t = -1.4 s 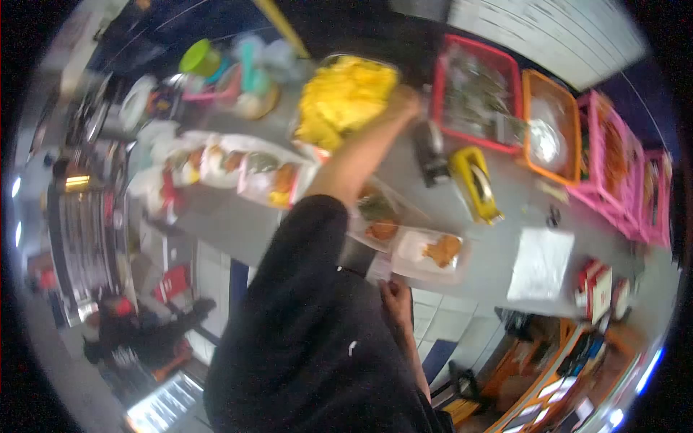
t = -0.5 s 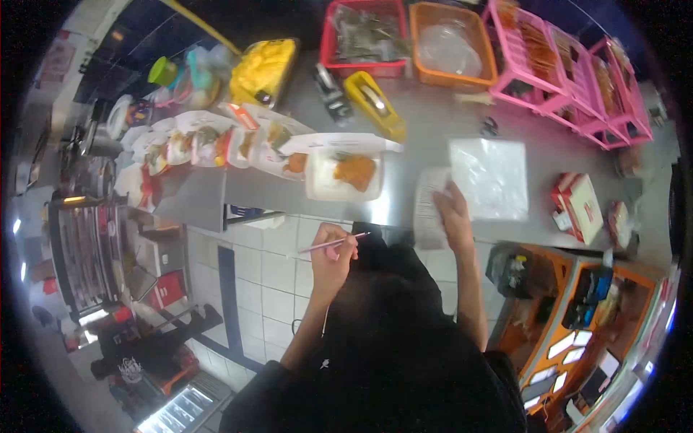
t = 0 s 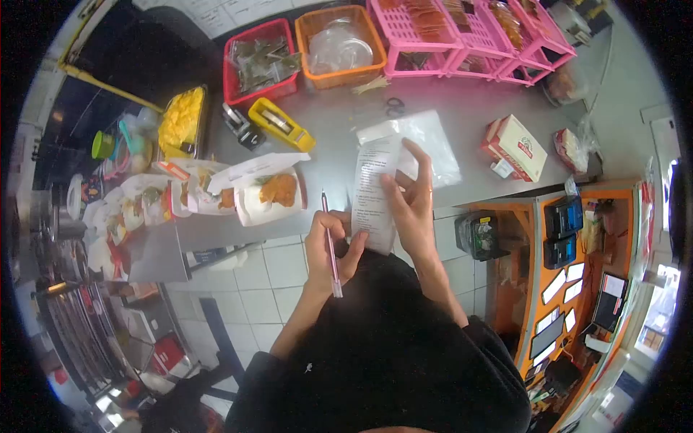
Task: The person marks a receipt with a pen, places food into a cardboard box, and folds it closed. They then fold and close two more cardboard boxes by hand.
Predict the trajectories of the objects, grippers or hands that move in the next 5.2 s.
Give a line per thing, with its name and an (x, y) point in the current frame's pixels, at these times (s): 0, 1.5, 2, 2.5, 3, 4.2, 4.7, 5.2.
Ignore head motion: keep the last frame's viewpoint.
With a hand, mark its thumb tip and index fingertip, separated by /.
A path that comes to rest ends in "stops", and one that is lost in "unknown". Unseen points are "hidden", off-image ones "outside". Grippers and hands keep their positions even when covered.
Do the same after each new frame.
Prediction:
pink pen: (331, 245) (311, 218) (330, 190) (334, 181) (337, 181) (344, 186) (336, 187) (344, 198)
long paper receipt: (375, 195) (335, 171) (343, 169) (343, 160) stops
left hand: (362, 229)/(339, 229) (324, 209)/(317, 205) (335, 173)/(335, 168) (339, 164)/(338, 160) (340, 163)/(339, 159) (344, 166)/(344, 165) (339, 173)/(338, 168) (345, 178)/(343, 174)
right hand: (384, 174)/(398, 144) (341, 151)/(340, 128) (350, 157)/(344, 138) stops

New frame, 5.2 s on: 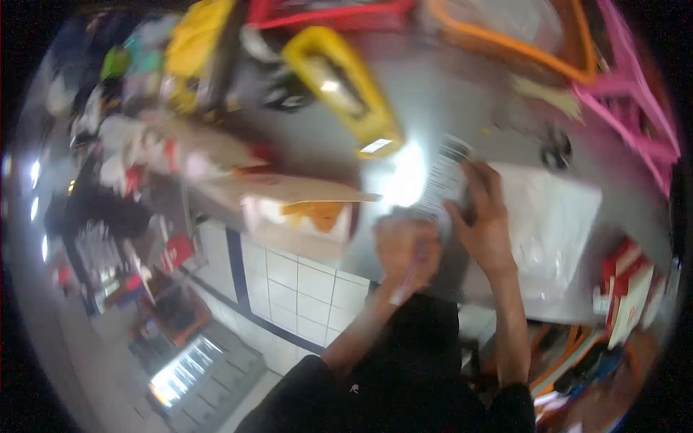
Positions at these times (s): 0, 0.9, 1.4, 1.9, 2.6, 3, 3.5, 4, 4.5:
pink pen: (410, 271) (387, 254) (404, 246) (389, 256) (381, 270) (383, 249) (397, 243) (397, 249) (389, 247)
left hand: (427, 231)/(427, 228) (412, 225)/(406, 219) (422, 216)/(424, 214) (415, 222)/(413, 220) (407, 234)/(402, 225) (404, 215)/(400, 214) (419, 214)/(417, 211) (411, 217)/(405, 211) (407, 217)/(405, 214)
right hand: (452, 203)/(465, 160) (441, 215)/(444, 176) (447, 212)/(451, 171) (452, 217)/(456, 175) (438, 221)/(441, 178) (437, 220)/(445, 178) (439, 221)/(447, 179) (441, 220)/(443, 176) (435, 216)/(440, 171)

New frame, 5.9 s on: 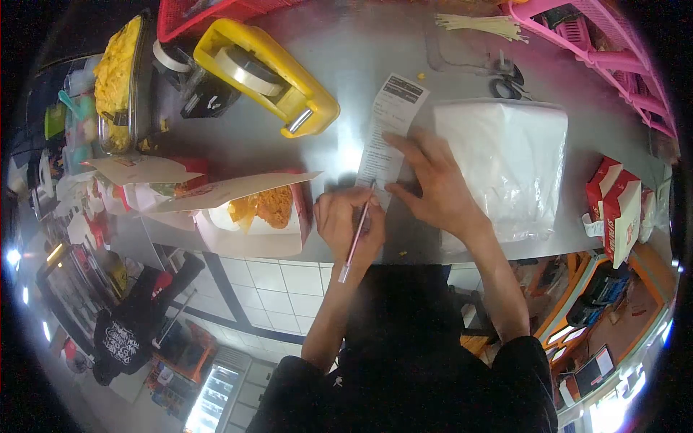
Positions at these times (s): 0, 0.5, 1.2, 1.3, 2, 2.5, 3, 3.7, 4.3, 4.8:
pink pen: (357, 233) (349, 241) (350, 236) (349, 229) (356, 237) (363, 229) (347, 243) (342, 247) (352, 253) (360, 245)
left hand: (371, 195)/(368, 194) (361, 205)/(354, 204) (362, 200)/(355, 196) (362, 191)/(355, 189) (361, 191)/(358, 190) (373, 194)/(372, 190) (358, 207)/(350, 204) (353, 207)/(348, 207) (360, 209)/(356, 208) (359, 216)/(348, 214)

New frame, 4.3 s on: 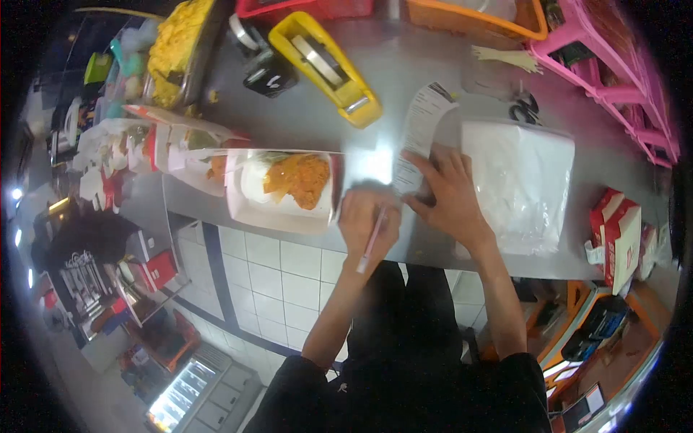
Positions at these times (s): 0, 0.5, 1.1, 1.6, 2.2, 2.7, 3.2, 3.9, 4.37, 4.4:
pink pen: (372, 237) (381, 232) (385, 237) (377, 224) (363, 229) (369, 228) (370, 232) (363, 239) (369, 227) (369, 227)
left hand: (386, 199)/(383, 195) (384, 203)/(376, 198) (400, 207)/(397, 195) (395, 193)/(390, 190) (381, 198)/(377, 195) (382, 197)/(381, 193) (383, 202)/(382, 197) (380, 207)/(376, 205) (386, 198)/(383, 195) (387, 198)/(384, 194)

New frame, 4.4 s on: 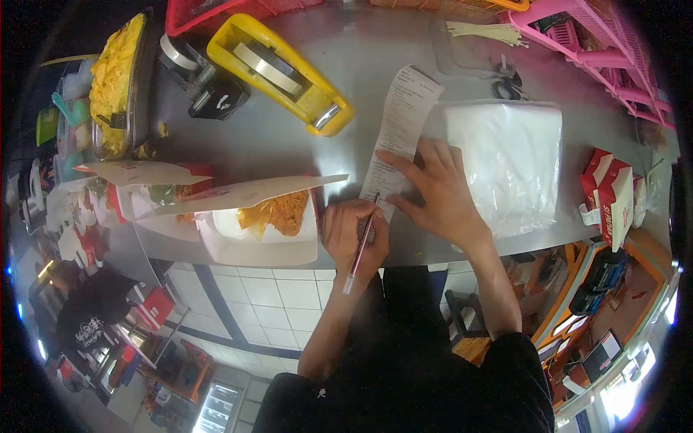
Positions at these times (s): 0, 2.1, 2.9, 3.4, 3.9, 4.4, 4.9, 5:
pink pen: (362, 244) (349, 260) (354, 235) (351, 243) (349, 239) (357, 246) stops
long paper receipt: (394, 146) (382, 156) (391, 139) stops
left hand: (374, 207)/(371, 206) (358, 231)/(359, 207) (370, 197)/(367, 195) (364, 205)/(356, 206) (367, 200)/(361, 197) (370, 205)/(366, 202) (363, 209)/(359, 208) (367, 211)/(364, 210)

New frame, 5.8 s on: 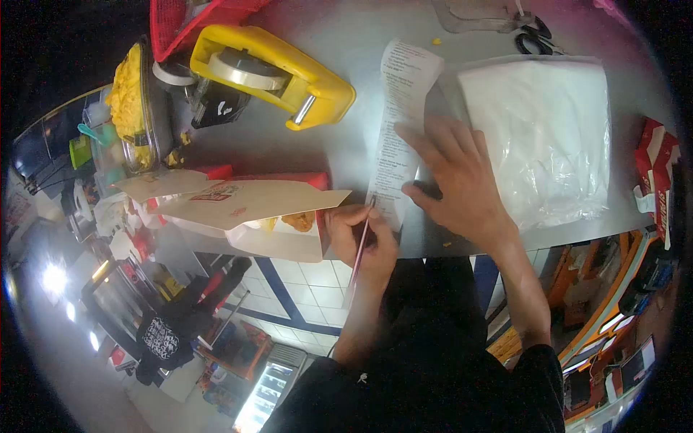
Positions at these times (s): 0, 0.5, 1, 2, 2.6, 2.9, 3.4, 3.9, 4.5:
pink pen: (361, 248) (363, 251) (363, 253) (370, 256) (365, 262) (371, 261) (360, 271) (369, 269) (234, 281)
long paper receipt: (400, 127) (402, 126) (403, 126) (403, 125) (403, 124) (403, 124) (402, 126) (395, 147) (411, 132)
left hand: (376, 206)/(371, 211) (383, 210)/(377, 212) (374, 210)/(365, 214) (378, 213)/(371, 219) (377, 220)/(370, 226) (375, 219)/(369, 225) (366, 227)/(363, 235) (375, 224)/(367, 228) (238, 281)/(252, 276)
right hand: (412, 181)/(403, 126) (417, 181)/(400, 147) (412, 191)/(399, 142) (413, 188)/(393, 139) (415, 189)/(399, 141) (414, 188)/(393, 141) (414, 189)/(398, 141) (411, 193)/(392, 140) (396, 125)/(397, 103)

